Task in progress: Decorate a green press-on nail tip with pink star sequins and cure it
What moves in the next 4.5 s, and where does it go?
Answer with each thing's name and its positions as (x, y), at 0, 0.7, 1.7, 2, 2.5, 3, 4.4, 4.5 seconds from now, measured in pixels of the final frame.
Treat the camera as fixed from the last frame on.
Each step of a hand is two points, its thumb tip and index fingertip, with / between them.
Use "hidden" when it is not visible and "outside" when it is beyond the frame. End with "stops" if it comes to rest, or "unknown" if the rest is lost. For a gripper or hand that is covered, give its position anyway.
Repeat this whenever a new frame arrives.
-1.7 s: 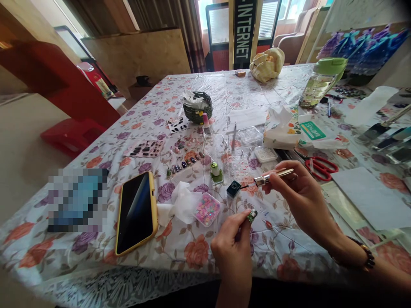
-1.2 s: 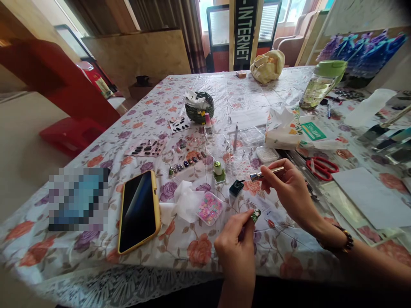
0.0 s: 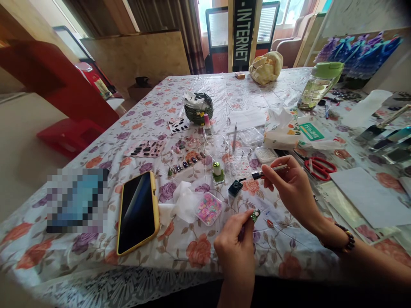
nail polish brush with long metallic cap: (268, 172) (266, 177) (287, 193) (281, 196) (290, 190) (285, 196) (290, 197) (290, 196)
right hand: (264, 169)/(272, 170) (262, 182)/(271, 172) (281, 187)/(289, 185) (273, 194)/(282, 188) (284, 188)/(293, 182) (277, 195)/(286, 188) (286, 192)/(296, 187) (284, 193)/(293, 188)

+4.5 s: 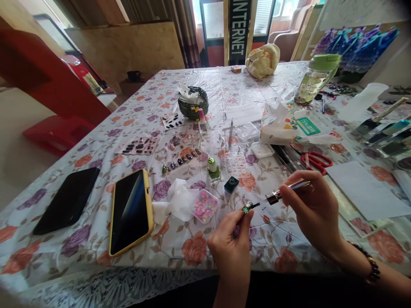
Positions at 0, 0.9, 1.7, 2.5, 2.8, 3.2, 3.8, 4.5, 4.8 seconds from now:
nail polish brush with long metallic cap: (286, 192) (285, 193) (277, 196) (282, 193) (287, 189) (282, 191) (280, 191) (264, 167) (258, 168)
right hand: (280, 189)/(289, 184) (280, 190)/(290, 186) (271, 194)/(280, 189) (277, 190)/(285, 185) (284, 185)/(291, 181) (278, 188)/(285, 183) (276, 188)/(283, 183) (257, 163)/(266, 164) (250, 165)/(259, 165)

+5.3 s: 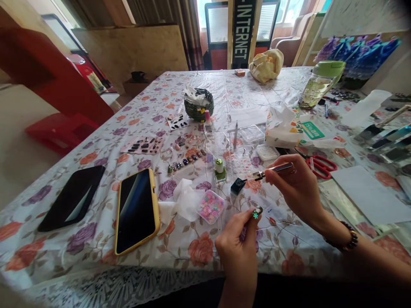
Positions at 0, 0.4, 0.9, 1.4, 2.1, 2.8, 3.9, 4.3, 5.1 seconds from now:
green press-on nail tip on a small stand: (258, 210) (256, 211) (262, 216) (268, 219) stops
nail polish brush with long metallic cap: (271, 172) (268, 175) (291, 176) (292, 193) (294, 184) (294, 186) (295, 189) (295, 185) (306, 203)
right hand: (267, 174)/(276, 168) (264, 183)/(272, 172) (284, 179)/(297, 167) (282, 190)/(290, 180) (286, 181)/(294, 173) (286, 182)/(294, 174) (289, 183)/(297, 176) (290, 180)/(297, 174) (300, 203)/(311, 202)

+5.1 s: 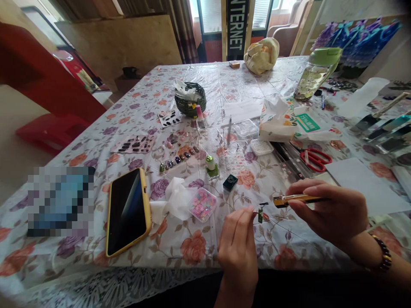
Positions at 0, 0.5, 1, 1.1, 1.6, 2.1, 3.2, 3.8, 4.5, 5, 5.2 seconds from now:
green press-on nail tip on a small stand: (260, 215) (260, 215) (260, 215) (260, 215) (260, 214) (259, 215) (255, 212) (253, 209) (254, 210) stops
nail polish brush with long metallic cap: (295, 200) (293, 203) (295, 199) (299, 192) (287, 189) (294, 183) (287, 184) (291, 185) (292, 186) (292, 183) (290, 189)
right hand: (290, 200)/(301, 198) (285, 205)/(293, 207) (286, 202)/(300, 195) (289, 194)/(307, 183) (280, 185)/(288, 176) (286, 179)/(296, 171) (281, 181)/(290, 174) (285, 181)/(294, 174) (287, 181)/(296, 174) (287, 179)/(296, 172) (283, 184)/(291, 174)

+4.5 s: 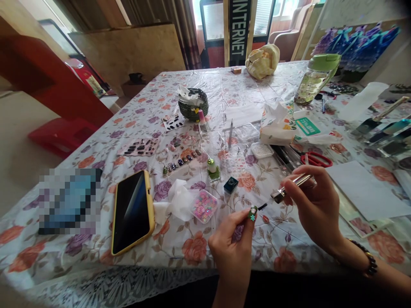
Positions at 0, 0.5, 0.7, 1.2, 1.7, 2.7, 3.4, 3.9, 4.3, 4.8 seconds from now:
nail polish brush with long metallic cap: (290, 188) (290, 185) (288, 191) (285, 190) (286, 191) (285, 193) (290, 189) (289, 200) (290, 197) (295, 189)
right hand: (285, 184)/(294, 177) (285, 181)/(294, 174) (281, 186)/(289, 177) (277, 188)/(284, 179) (276, 189)/(283, 179) (277, 189)/(284, 179) (283, 187)/(295, 180) (281, 198)/(295, 194) (283, 195)/(296, 191) (287, 185)/(300, 183)

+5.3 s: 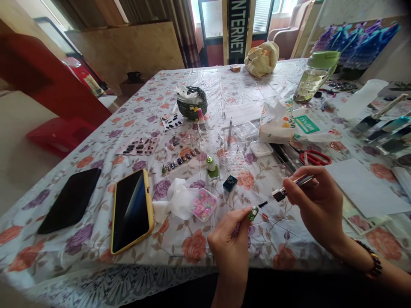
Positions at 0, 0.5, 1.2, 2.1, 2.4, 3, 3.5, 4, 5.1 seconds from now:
green press-on nail tip on a small stand: (254, 212) (254, 212) (256, 214) (249, 211) (249, 208) (253, 210) (256, 210) (254, 210) (245, 206)
nail polish brush with long metallic cap: (291, 187) (296, 179) (255, 164) (258, 170) (270, 169) (268, 184) (254, 162) (231, 171) (227, 176)
left hand: (248, 217)/(252, 210) (247, 216)/(253, 210) (250, 216)/(257, 211) (244, 214)/(249, 207) (243, 213)/(249, 207) (246, 213)/(252, 207) (249, 214)/(255, 208) (246, 214)/(253, 209) (231, 224)/(236, 213)
right hand: (283, 184)/(294, 181) (288, 173)/(300, 171) (246, 160)/(257, 161) (250, 174)/(261, 167) (262, 173)/(274, 164) (260, 181)/(267, 170) (247, 164)/(254, 152) (225, 177)/(218, 168) (222, 178)/(214, 170)

